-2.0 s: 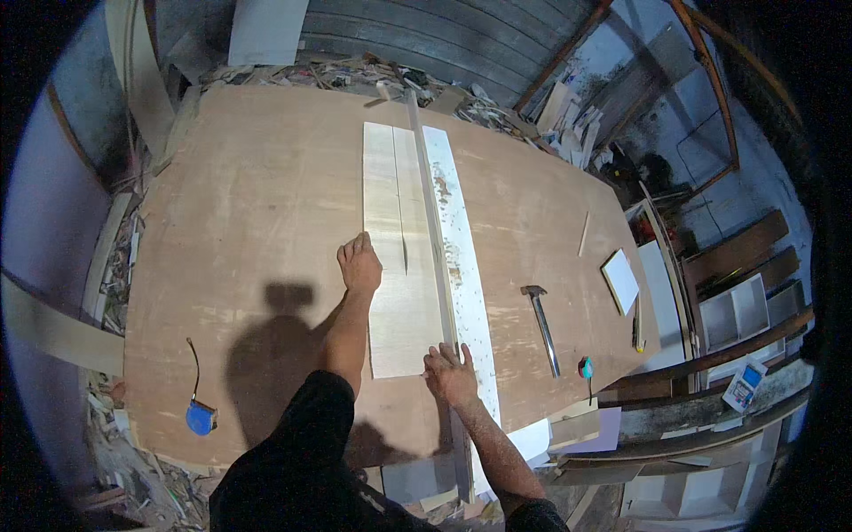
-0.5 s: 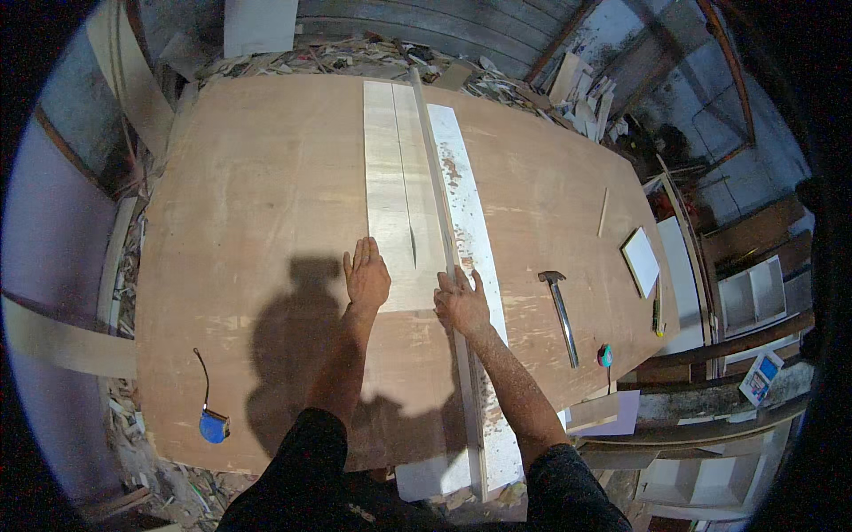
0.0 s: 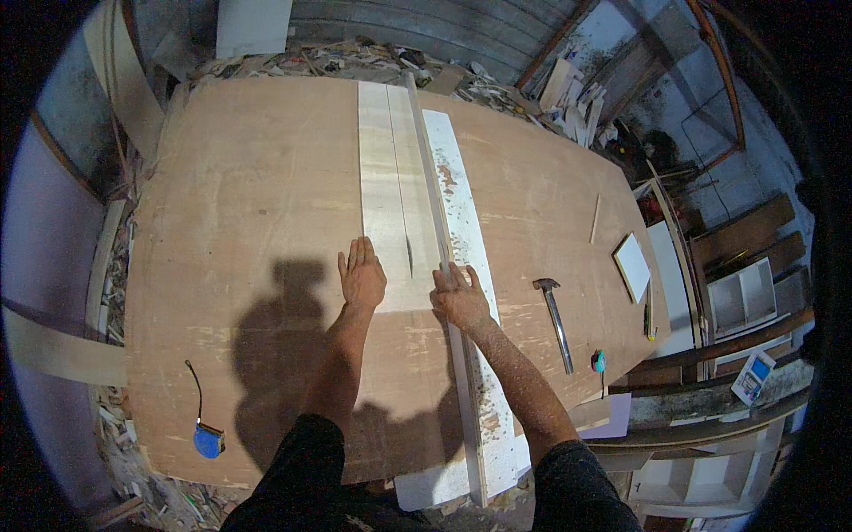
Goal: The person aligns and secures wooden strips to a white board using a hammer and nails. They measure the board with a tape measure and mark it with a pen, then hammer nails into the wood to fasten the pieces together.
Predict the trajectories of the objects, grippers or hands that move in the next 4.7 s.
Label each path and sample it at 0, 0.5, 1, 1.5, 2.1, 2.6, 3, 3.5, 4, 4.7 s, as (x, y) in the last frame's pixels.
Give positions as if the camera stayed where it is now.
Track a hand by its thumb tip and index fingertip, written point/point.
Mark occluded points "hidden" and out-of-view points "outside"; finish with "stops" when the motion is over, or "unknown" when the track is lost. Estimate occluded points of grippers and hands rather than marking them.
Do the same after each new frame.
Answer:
pale plywood board: (385, 194) (382, 181) (382, 169) (374, 155) (366, 147) (343, 150) (341, 137) (344, 148) (277, 239) (439, 478)
pale plywood strip: hidden hidden (411, 166) (404, 129) (399, 118) (415, 121) (314, 152) (231, 203) stops
left hand: (374, 258)/(364, 238) (372, 241)/(361, 221) (367, 228)/(359, 211) (355, 212)/(351, 199) (356, 206)/(358, 195) (325, 202)/(328, 192) (286, 214)/(294, 211) (206, 288)/(194, 275) (186, 283)/(186, 273) (417, 435)/(398, 411)
right hand: (438, 304)/(439, 292) (438, 286)/(436, 275) (429, 255)/(431, 247) (421, 202)/(424, 195) (402, 183)/(407, 159) (443, 154)/(439, 150) (345, 221)/(347, 212) (313, 218)/(347, 202) (284, 369)/(326, 328) outside

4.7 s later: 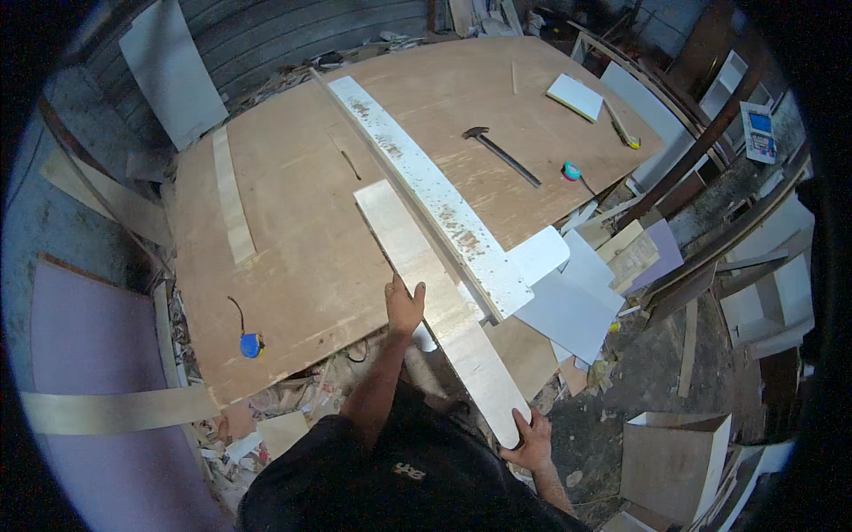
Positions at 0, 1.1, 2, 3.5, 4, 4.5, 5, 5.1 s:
pale plywood board: (439, 306) (420, 249) (403, 227) (393, 209) (368, 173) (354, 153) (348, 141) (346, 140)
left hand: (420, 289)/(398, 277) (411, 247)/(387, 227) (410, 286)/(399, 271) (445, 302)/(418, 270) (423, 263)/(398, 233) (404, 230)/(383, 214) (391, 258)/(378, 247) (392, 262)/(382, 252)
right hand: (499, 451)/(515, 411) (445, 326)/(448, 301) (420, 286)/(423, 262) (462, 291)/(445, 265) (435, 249)/(424, 227) (416, 221)/(406, 201) (404, 201)/(393, 183) (403, 197)/(393, 181)

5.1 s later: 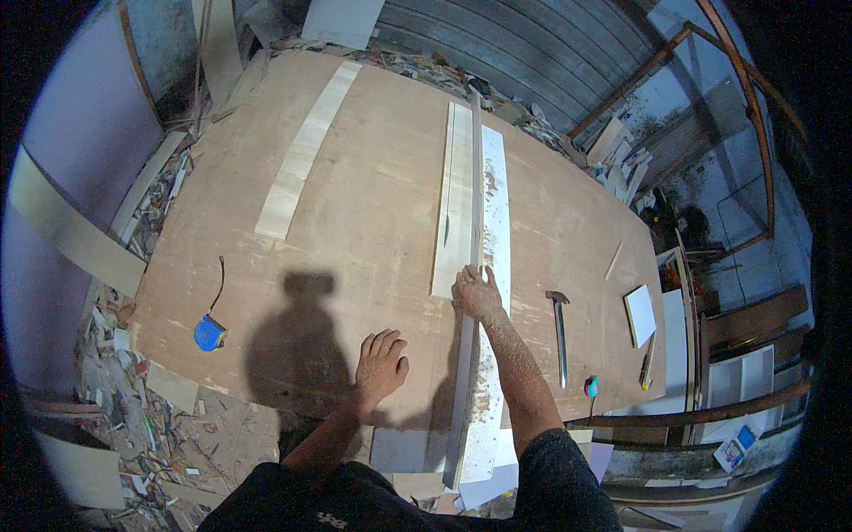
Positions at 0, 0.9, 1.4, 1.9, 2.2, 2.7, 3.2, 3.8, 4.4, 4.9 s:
pale plywood board: (457, 199) (459, 171) (459, 151) (455, 133) (455, 132) (453, 128) (429, 114) (345, 144) stops
thin wooden offcut: hidden (448, 168) (434, 154) stops
left hand: (405, 360)/(403, 343) (398, 360)/(398, 347) (396, 365)/(394, 347) (392, 368)/(394, 350) (387, 372)/(389, 354) (392, 373)/(394, 355) (404, 363)/(403, 348) (291, 450)/(293, 439) (340, 387)/(343, 399) (367, 413)/(360, 409)
right hand: (457, 301)/(462, 277) (457, 259)/(461, 242) (457, 227)/(461, 212) (449, 198)/(452, 190) (444, 182)/(446, 180) (423, 168)/(446, 154) (423, 144)/(424, 142) (387, 475)/(383, 473) (436, 514)/(436, 513) (499, 494)/(494, 493)

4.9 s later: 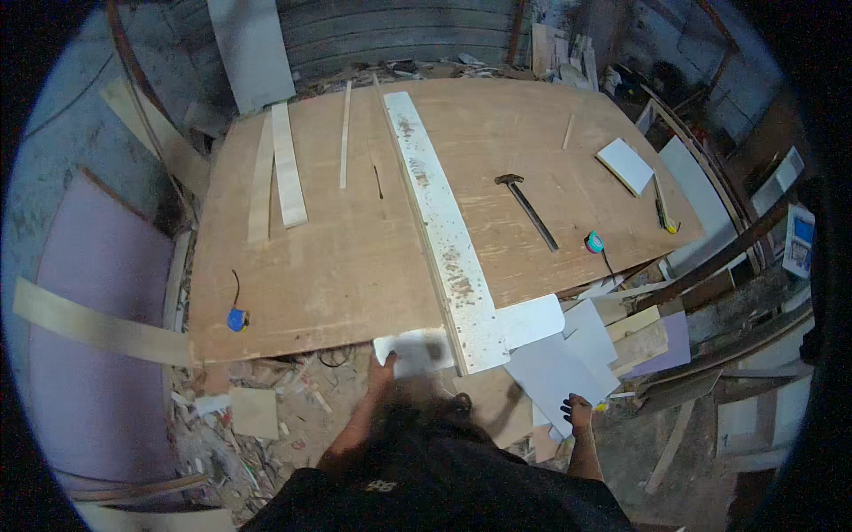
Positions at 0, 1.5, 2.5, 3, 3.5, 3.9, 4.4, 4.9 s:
white T-shaped wooden saw fence: (439, 223) (420, 230) (416, 227) (455, 227) (441, 217) (439, 212) stops
steel claw hammer: (528, 210) (528, 210) (528, 210) (528, 210) (515, 204) (539, 258) (526, 278) (513, 288)
left hand: (386, 348)/(384, 349) (363, 362)/(363, 373) (383, 365)/(389, 370) (452, 338)/(438, 308) (419, 347)/(394, 328) (413, 347)/(399, 331) (409, 348)/(384, 336) (409, 348)/(374, 343)
right hand: (567, 397)/(563, 398) (538, 328)/(528, 333) (559, 323)/(556, 322) (507, 398)/(505, 349) (517, 232)/(529, 218) (541, 281)/(539, 279) (524, 301)/(528, 302) (520, 313)/(518, 311)

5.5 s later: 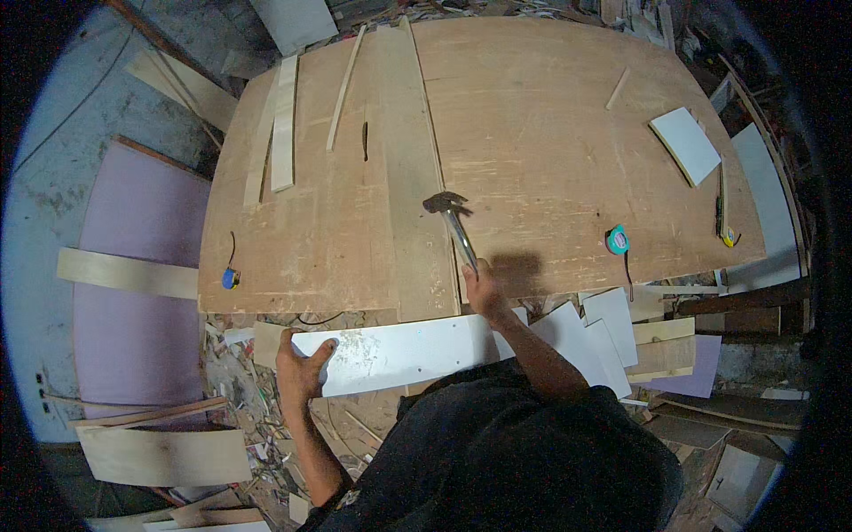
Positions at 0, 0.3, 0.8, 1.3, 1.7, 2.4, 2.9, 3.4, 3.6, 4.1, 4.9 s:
steel claw hammer: (462, 243) (463, 244) (460, 248) (464, 245) (464, 237) (452, 226) (433, 101) (431, 98) (447, 93) (429, 102) (443, 95)
left hand: (334, 343)/(303, 336) (333, 344)/(305, 335) (335, 344)/(304, 335) (335, 341)/(298, 333) (335, 340)/(295, 329) (330, 344)/(298, 340) (326, 350)/(297, 364) (330, 357)/(298, 371) (329, 359)/(297, 368) (333, 349)/(304, 359) (322, 361)/(292, 367)
right hand: (469, 270)/(475, 264) (471, 271)/(476, 270) (467, 272)/(474, 272) (461, 275)/(469, 270) (461, 266)/(468, 264) (457, 251)/(466, 252) (428, 125)/(435, 130) (434, 118)/(441, 124) stops

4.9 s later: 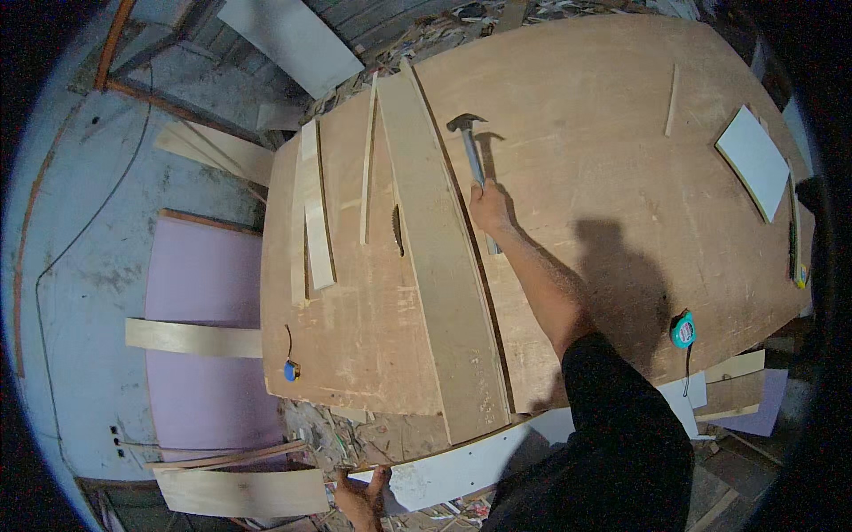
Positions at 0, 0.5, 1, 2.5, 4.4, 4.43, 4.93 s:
white T-shaped wooden saw fence: (445, 263) (442, 265) (444, 272) (440, 291) (443, 277) stops
steel claw hammer: (475, 164) (454, 174) (468, 233) (482, 302) (486, 252) (484, 257) (477, 268)
left hand: (377, 468)/(352, 471) (378, 468)/(354, 472) (383, 463)/(352, 463) (375, 483)/(347, 482) (359, 493)/(353, 504) stops
right hand: (472, 188)/(482, 185) (461, 195)/(471, 197) (489, 263)/(491, 241) (497, 328)/(499, 295) (495, 276)/(493, 272) (493, 284)/(494, 285) (473, 292)/(479, 281)

